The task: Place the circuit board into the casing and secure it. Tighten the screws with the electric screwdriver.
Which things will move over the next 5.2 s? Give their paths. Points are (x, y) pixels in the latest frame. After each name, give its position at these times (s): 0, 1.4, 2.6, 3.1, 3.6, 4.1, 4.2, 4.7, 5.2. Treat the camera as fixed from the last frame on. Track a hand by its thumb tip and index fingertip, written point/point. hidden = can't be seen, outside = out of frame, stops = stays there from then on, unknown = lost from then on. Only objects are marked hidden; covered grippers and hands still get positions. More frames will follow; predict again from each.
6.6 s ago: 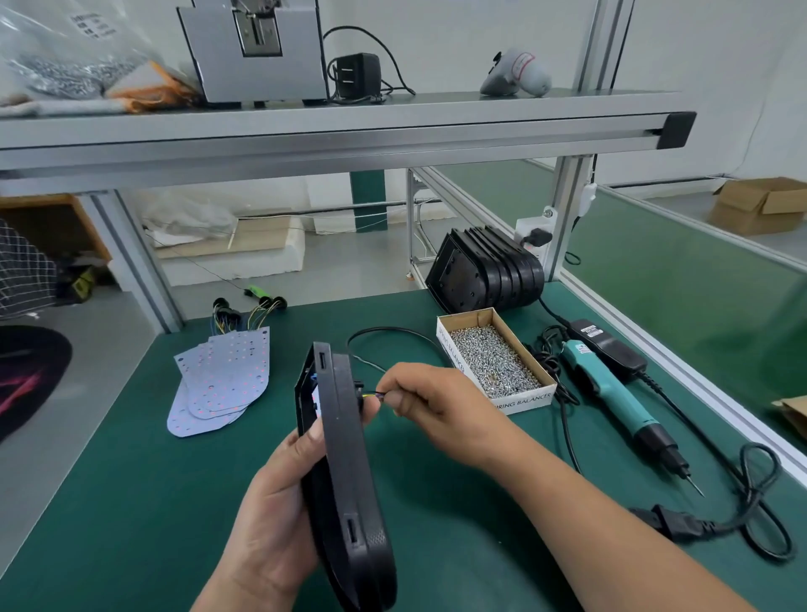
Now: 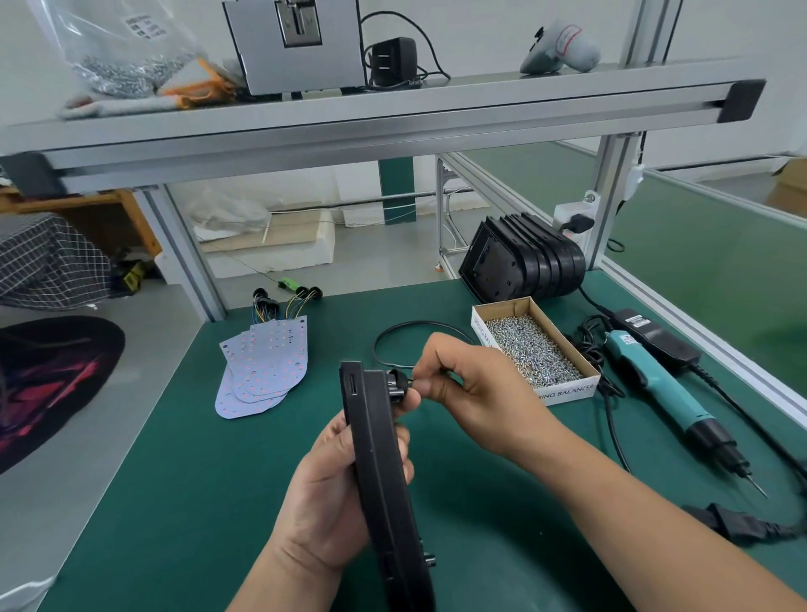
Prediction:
black plastic casing: (385, 486) (365, 447) (372, 449) (413, 445) (424, 483) (422, 489) (424, 490) (435, 498) (430, 494)
white LED circuit board with cable: hidden hidden hidden (415, 442) (425, 479) (422, 486) (424, 486) (435, 495) (428, 497)
left hand: (382, 452)/(407, 402) (376, 407)/(397, 399) (379, 412)/(394, 406) (398, 394)/(396, 369) (411, 421)/(415, 400) (410, 432)/(421, 419) (411, 432)/(422, 419) (419, 441)/(399, 412) (398, 445)/(379, 399)
right hand: (414, 380)/(424, 385) (407, 376)/(391, 353) (402, 380)/(388, 358) (420, 376)/(415, 376) (422, 369)/(433, 395) (414, 376)/(432, 400) (409, 383)/(433, 408) (427, 388)/(442, 407) (637, 372)/(673, 372)

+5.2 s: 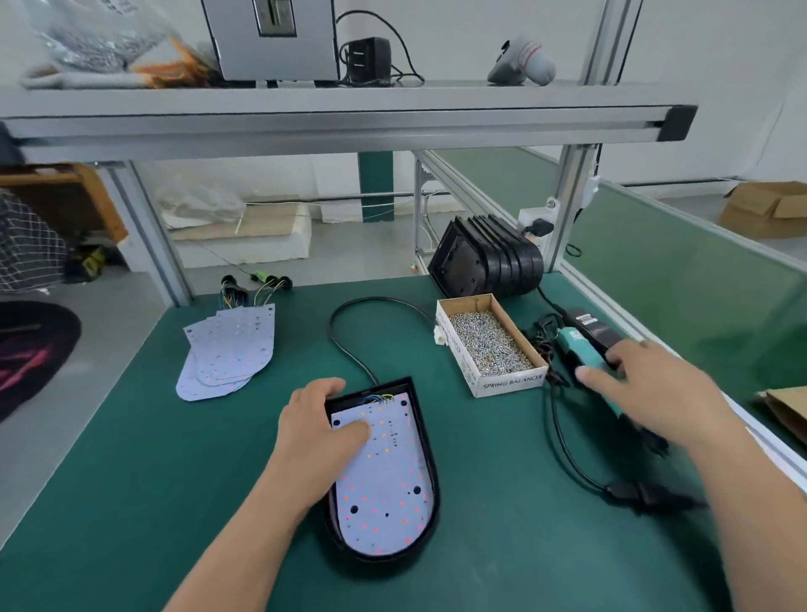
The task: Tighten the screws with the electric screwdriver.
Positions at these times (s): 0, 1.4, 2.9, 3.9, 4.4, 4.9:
teal electric screwdriver: (605, 381) (627, 342) (591, 309) (488, 304) (510, 319) (501, 325)
small silver screw: hidden hidden (339, 370) (389, 417) (380, 411) (392, 426)
left hand: (357, 427)/(341, 384) (492, 358)/(495, 361) (340, 364)/(351, 360) (386, 431)/(393, 415) (380, 426)/(383, 409) (389, 435)/(393, 420)
right hand: (580, 364)/(612, 365) (617, 338)/(593, 335) (631, 280)/(558, 295) (556, 273)/(474, 283) (546, 274)/(506, 274) (520, 278)/(497, 286)

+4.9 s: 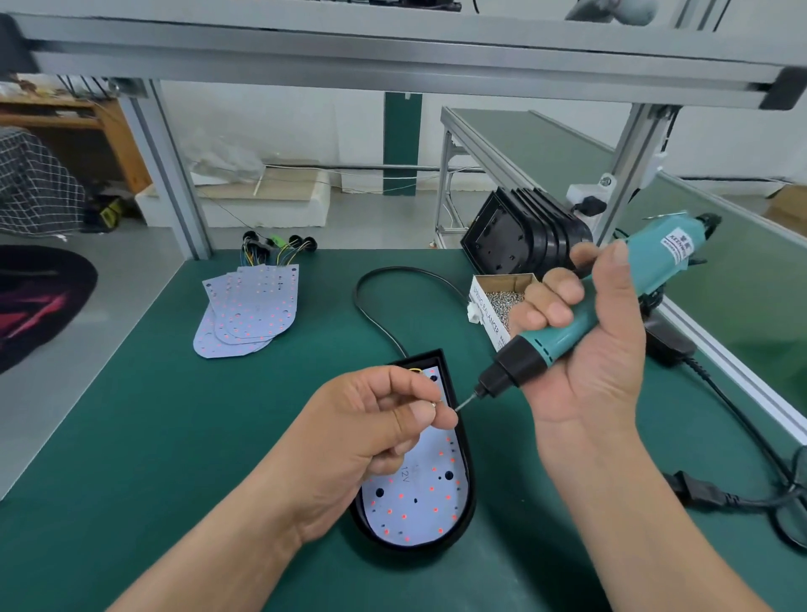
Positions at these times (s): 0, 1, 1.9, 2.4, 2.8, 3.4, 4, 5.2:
teal electric screwdriver: (595, 300) (585, 308) (578, 307) (562, 319) (563, 321) (552, 324) (536, 331) (509, 351)
small silver screw: (436, 406) (441, 414) (440, 410) (437, 408) (438, 405) (429, 425) (419, 446) (427, 503)
left hand: (433, 416)/(439, 400) (437, 425)/(446, 409) (435, 421)/(442, 409) (432, 420)/(443, 404) (430, 407)/(448, 387) (374, 374)/(354, 369) (402, 410)/(350, 386) (399, 406)/(350, 387)
right hand: (606, 249)/(574, 257) (578, 259)/(560, 275) (576, 257)/(552, 275) (564, 265)/(544, 285) (569, 267)/(545, 287) (552, 271)/(529, 291) (525, 279)/(508, 301) (435, 381)/(443, 392)

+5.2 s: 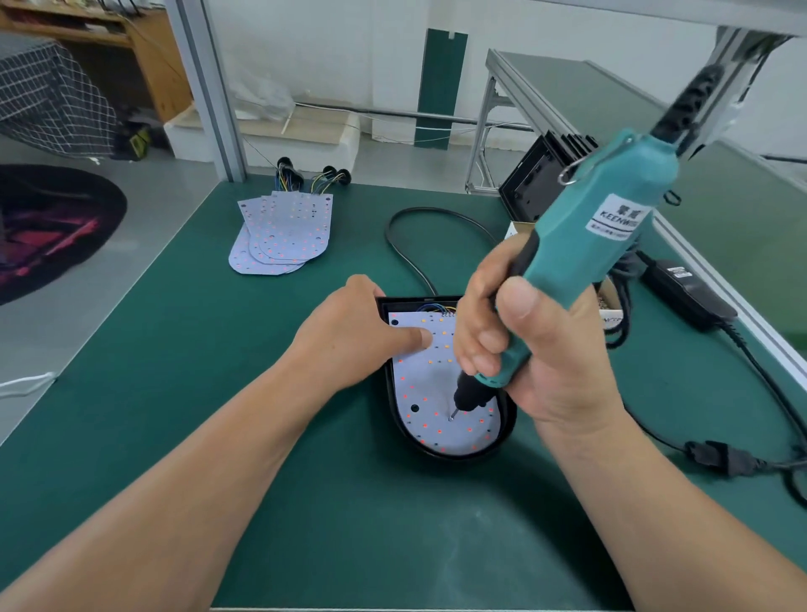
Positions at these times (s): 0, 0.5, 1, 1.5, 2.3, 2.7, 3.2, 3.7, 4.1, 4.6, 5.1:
teal electric screwdriver: (567, 259) (564, 258) (619, 253) (634, 268) (619, 220) (610, 235) (615, 234) (616, 237) (600, 246) (602, 255) (621, 249)
small silver screw: (451, 418) (459, 399) stops
small silver screw: hidden hidden hidden hidden (440, 296) (451, 304) (454, 314) (455, 320) (451, 315) hidden hidden
left hand: (428, 334)/(380, 312) (429, 332)/(379, 314) (407, 289)/(376, 294) (357, 284)/(373, 269) (433, 291)/(432, 308) (439, 309)/(458, 303) (441, 323)/(462, 308) (443, 325)/(461, 313) (439, 322)/(452, 308) (431, 293)/(434, 275) (422, 310)/(395, 315)
right hand: (489, 278)/(488, 303) (482, 295)/(465, 292) (611, 207)/(583, 219) (632, 219)/(619, 236) (620, 163)/(608, 184) (609, 180)/(601, 197) (609, 185)/(601, 201) (607, 189)/(599, 204) (608, 187)/(581, 210) (620, 199)/(588, 225) (628, 196)/(606, 221)

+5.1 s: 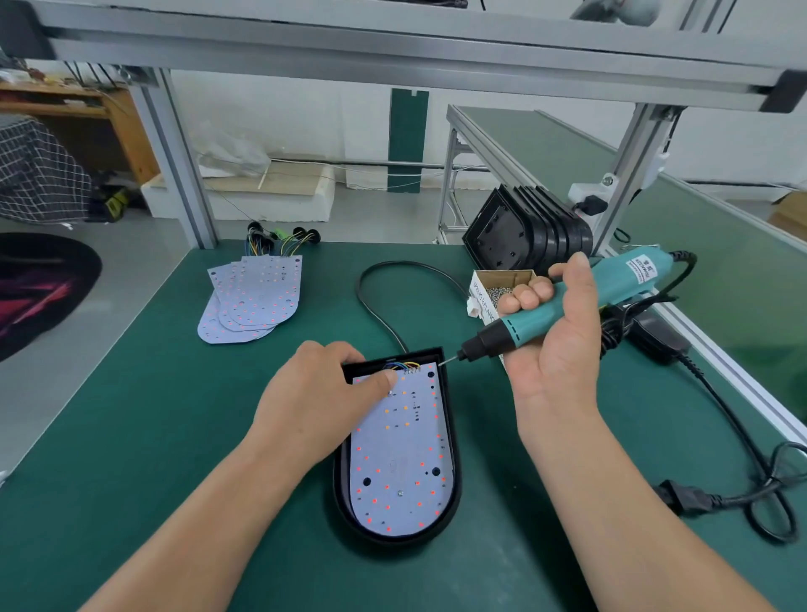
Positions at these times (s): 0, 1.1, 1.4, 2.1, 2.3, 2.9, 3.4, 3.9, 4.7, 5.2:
teal electric screwdriver: (567, 303) (566, 305) (559, 307) (561, 305) (563, 306) (558, 306) (557, 303) (544, 316) (564, 304) (554, 300)
small silver screw: hidden hidden (403, 387) (426, 392) (426, 392) (426, 394) (426, 396) (426, 391) (439, 380) (434, 396)
left hand: (389, 370)/(364, 376) (351, 392)/(355, 401) (397, 390)/(407, 379) (427, 401)/(436, 385) (427, 399)/(434, 371) (424, 402)/(429, 378) (420, 402)/(425, 378) (424, 396)/(426, 369) (390, 384)/(350, 383) (385, 385)/(357, 391)
right hand: (566, 255)/(551, 277) (558, 259)/(547, 276) (555, 259)/(544, 275) (552, 259)/(543, 274) (554, 259)/(547, 275) (546, 260)/(540, 278) (538, 262)/(533, 278) (542, 264)/(527, 286) (553, 259)/(545, 281) (522, 267)/(524, 289)

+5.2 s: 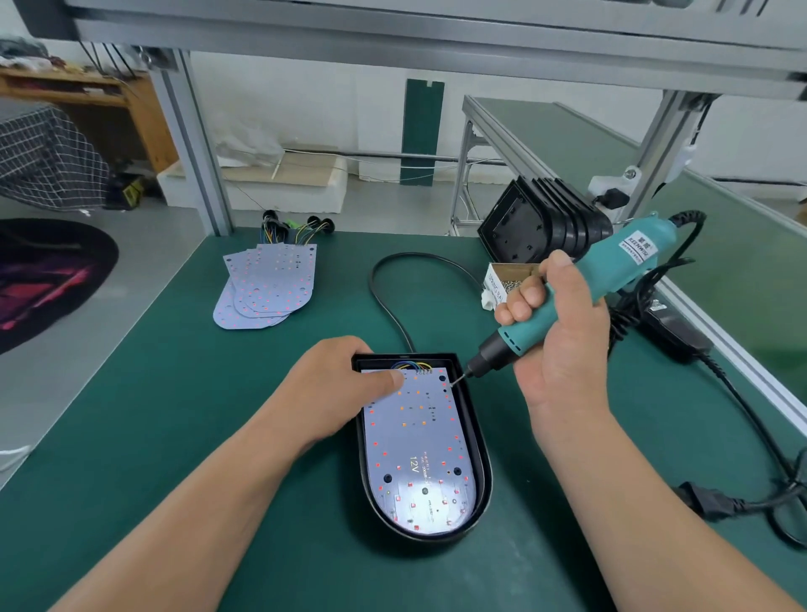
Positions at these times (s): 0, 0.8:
teal electric screwdriver: (575, 293) (534, 272)
right hand: (543, 258)/(545, 280) (473, 268)/(484, 286)

